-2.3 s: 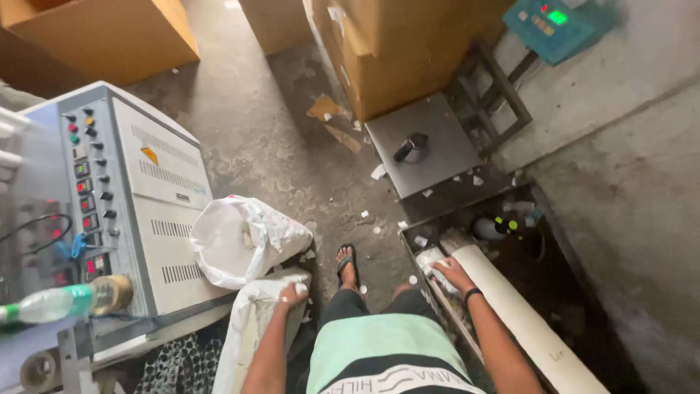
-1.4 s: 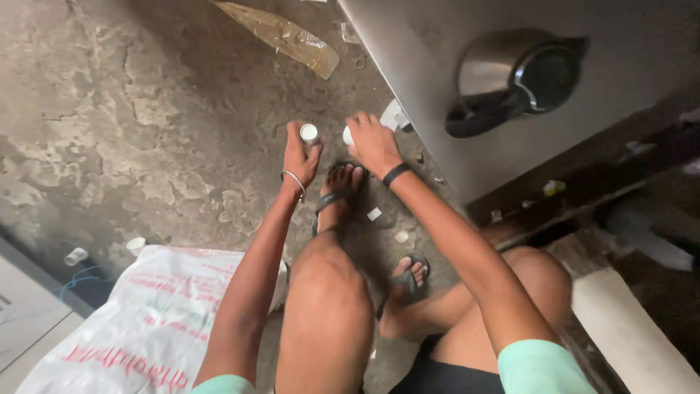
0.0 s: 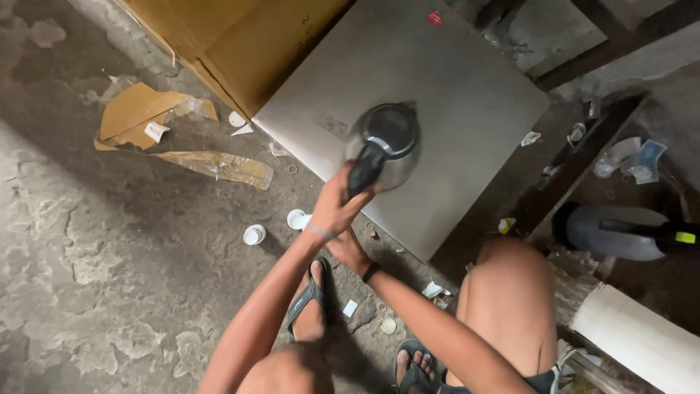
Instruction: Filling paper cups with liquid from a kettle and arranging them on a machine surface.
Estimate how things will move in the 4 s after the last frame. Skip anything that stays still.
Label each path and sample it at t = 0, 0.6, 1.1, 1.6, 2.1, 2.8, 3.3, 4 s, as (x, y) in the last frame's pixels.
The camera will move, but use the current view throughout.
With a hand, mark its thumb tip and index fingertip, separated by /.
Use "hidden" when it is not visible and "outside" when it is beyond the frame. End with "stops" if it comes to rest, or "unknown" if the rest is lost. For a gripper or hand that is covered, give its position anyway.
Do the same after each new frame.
steel electric kettle: (384, 142) (173, 222) (180, 300) (190, 310) (179, 322) (182, 337) (192, 324) (206, 316)
white paper cup: hidden (282, 248) (256, 280) (271, 278) (195, 274) (187, 284) (188, 277) (280, 102)
left hand: (376, 192)/(366, 173) (200, 273)/(185, 274) (204, 327)/(195, 325) (207, 339)/(201, 336) (197, 360)/(187, 365) (205, 364)/(196, 371) (217, 353)/(211, 353) (222, 344)/(218, 346)
right hand: (318, 239)/(321, 217) (292, 254)/(277, 240) (274, 284)/(257, 272) (274, 281)/(266, 270) (215, 281)/(187, 262) (208, 284)/(179, 275) (206, 281)/(182, 266) (285, 120)/(287, 81)

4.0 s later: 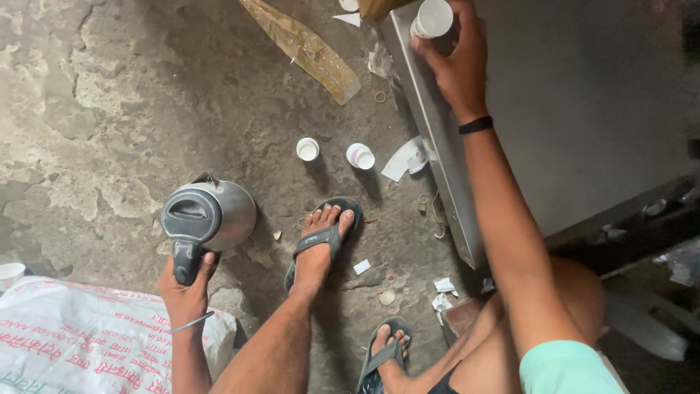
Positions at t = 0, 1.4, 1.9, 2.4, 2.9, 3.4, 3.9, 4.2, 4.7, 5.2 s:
steel electric kettle: (205, 217) (192, 226) (196, 232) (201, 230) (211, 219) (216, 219) (203, 218) (197, 221) (203, 220) (213, 231)
white paper cup: (432, 20) (408, 10) (408, 10) (408, 10) (408, 10) (408, 10) (408, 10) hidden hidden hidden
white paper cup: hidden (238, 175) (221, 179) (223, 177) (313, 136) (438, 61) (425, 55) stops
white paper cup: hidden hidden hidden hidden hidden hidden hidden hidden (285, 167) (242, 182)
left hand: (211, 255)/(201, 254) (202, 268)/(189, 270) (206, 270)/(192, 274) (209, 267)/(194, 268) (213, 260)/(203, 261) (216, 261)/(207, 259) (203, 258)/(190, 257) (206, 263)/(194, 264) (211, 262)/(197, 265) (219, 273)/(199, 276)
right hand: (415, 44)/outside (247, 193)/(235, 167) (228, 189)/(202, 158) (230, 187)/(204, 154) (307, 154)/(315, 106) (421, 78)/(462, 38) (328, 129)/(340, 100) (282, 165)/(277, 137) (284, 181)/(275, 158) (249, 194)/(232, 166)

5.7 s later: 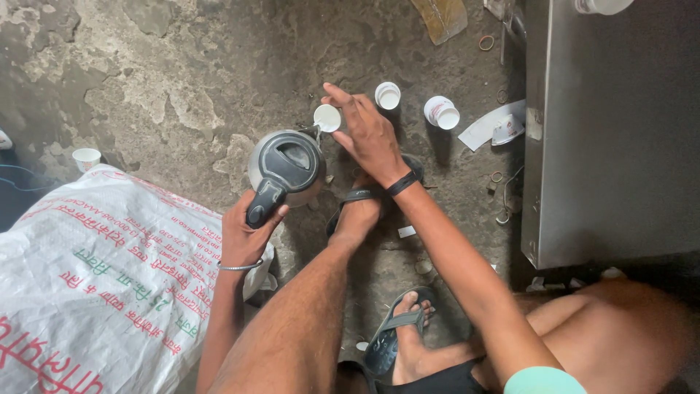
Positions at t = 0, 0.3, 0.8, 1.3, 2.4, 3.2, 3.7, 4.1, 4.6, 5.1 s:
steel electric kettle: (288, 166) (285, 161) (298, 159) (292, 160) (292, 160) (295, 164) (298, 157) (304, 158) (296, 157) (287, 155)
white paper cup: (327, 118) (343, 117) (579, 70) (592, 49) stops
white paper cup: hidden hidden hidden hidden (344, 116) (336, 114) (378, 116) (576, 108) (589, 95) (589, 95)
left hand: (287, 209)/(266, 211) (285, 207)/(271, 204) (291, 202)/(282, 196) (287, 201)/(276, 194) (289, 209)/(272, 207) (294, 207)/(277, 203) (293, 203)/(280, 200) (293, 202)/(285, 194) (290, 199)/(280, 191) (281, 200)/(270, 191)
right hand: (334, 136)/(328, 84) (346, 136)/(358, 78) (559, 81)/(661, 44) (576, 66)/(689, 39) (352, 137)/(345, 100) (347, 128)/(337, 78) (387, 141)/(410, 80) (559, 115)/(656, 94) (554, 105)/(664, 97) (373, 119)/(376, 92)

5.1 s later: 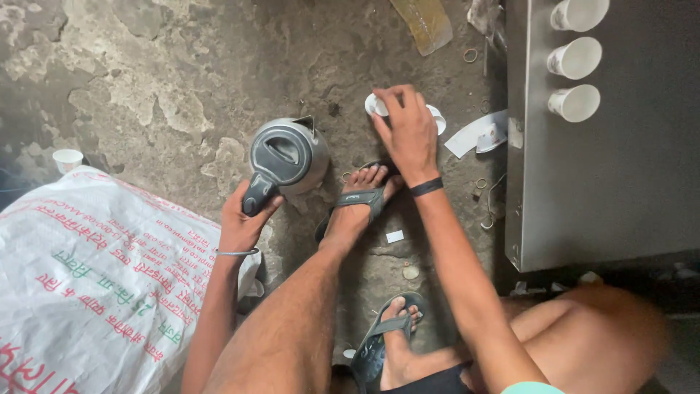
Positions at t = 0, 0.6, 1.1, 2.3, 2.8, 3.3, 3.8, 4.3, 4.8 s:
steel electric kettle: (288, 156) (291, 159) (294, 160) (298, 152) (293, 149) (287, 151) (294, 155) (300, 162) (304, 159)
white paper cup: hidden (338, 124) (334, 121) (563, 156) (574, 135) stops
white paper cup: hidden hidden hidden hidden hidden hidden (366, 126) (345, 128) (357, 122)
left hand: (281, 201)/(270, 193) (286, 207)/(270, 201) (292, 205)/(271, 198) (282, 191)/(271, 186) (277, 194)/(266, 186) (278, 194)/(267, 186) (288, 202)/(270, 195) (296, 206)/(275, 194) (297, 208)/(271, 204)
right hand: (373, 122)/(376, 96) (346, 143)/(344, 109) (344, 137)/(340, 83) (543, 156)/(620, 148) (541, 143)/(625, 143) (375, 112)/(380, 86) (368, 146)/(376, 119) (354, 131)/(345, 96) (364, 138)/(368, 86)

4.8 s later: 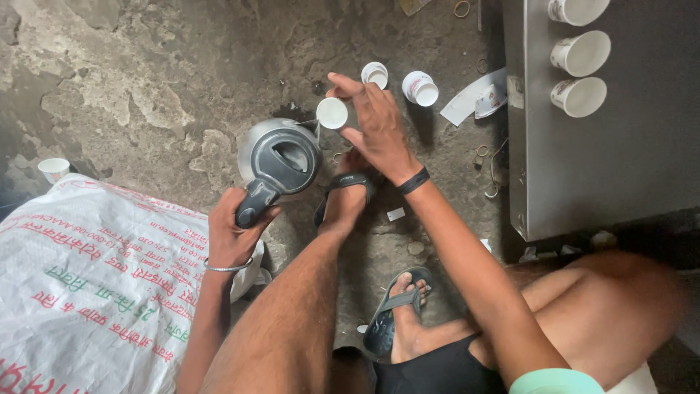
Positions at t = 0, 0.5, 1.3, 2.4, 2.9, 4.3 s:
steel electric kettle: (281, 159) (292, 145) (276, 139) (274, 150) (279, 167) (276, 157)
white paper cup: (331, 113) (529, 155) (571, 138) stops
white paper cup: hidden hidden hidden (355, 113) (328, 127) (573, 185)
left hand: (280, 211)/(252, 210) (286, 194)/(271, 189) (377, 168)/(396, 141) (273, 199)/(258, 192) (278, 219)/(249, 212) (270, 202)/(256, 199)
right hand: (341, 130)/(334, 73) (503, 161)/(574, 138) (550, 138)/(643, 113) (356, 132)/(357, 108) (335, 144)/(331, 100) (544, 193)/(604, 169)

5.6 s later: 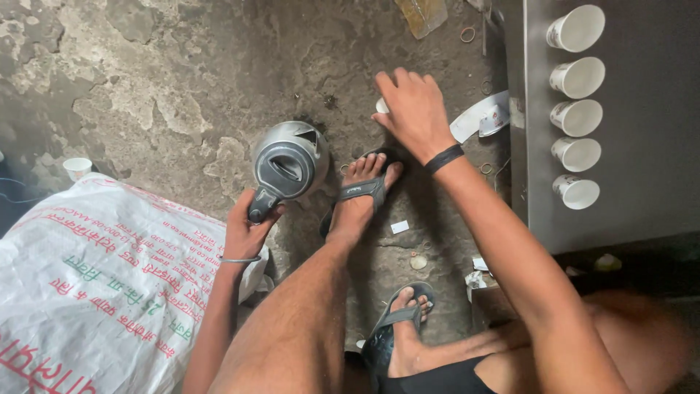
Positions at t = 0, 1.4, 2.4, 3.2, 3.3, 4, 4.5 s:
steel electric kettle: (290, 162) (294, 165) (284, 162) (299, 153) (300, 151) (294, 161) (299, 155)
short stack of paper cups: (384, 107) (406, 111) (406, 111) (406, 111) (406, 111) (379, 113) (358, 114)
white paper cup: hidden (343, 127) (454, 191) (574, 209) (572, 221) stops
left hand: (283, 209)/(267, 206) (291, 213)/(266, 203) (386, 179)/(397, 158) (394, 173)/(403, 153) (347, 176)/(352, 156) (285, 206)/(269, 201) (292, 204)/(272, 200)
right hand: (378, 118)/(383, 85) (352, 140)/(345, 97) (441, 206)/(475, 172) (553, 213)/(612, 200) (554, 217)/(620, 204) (391, 113)/(389, 106) (366, 114)/(363, 97)

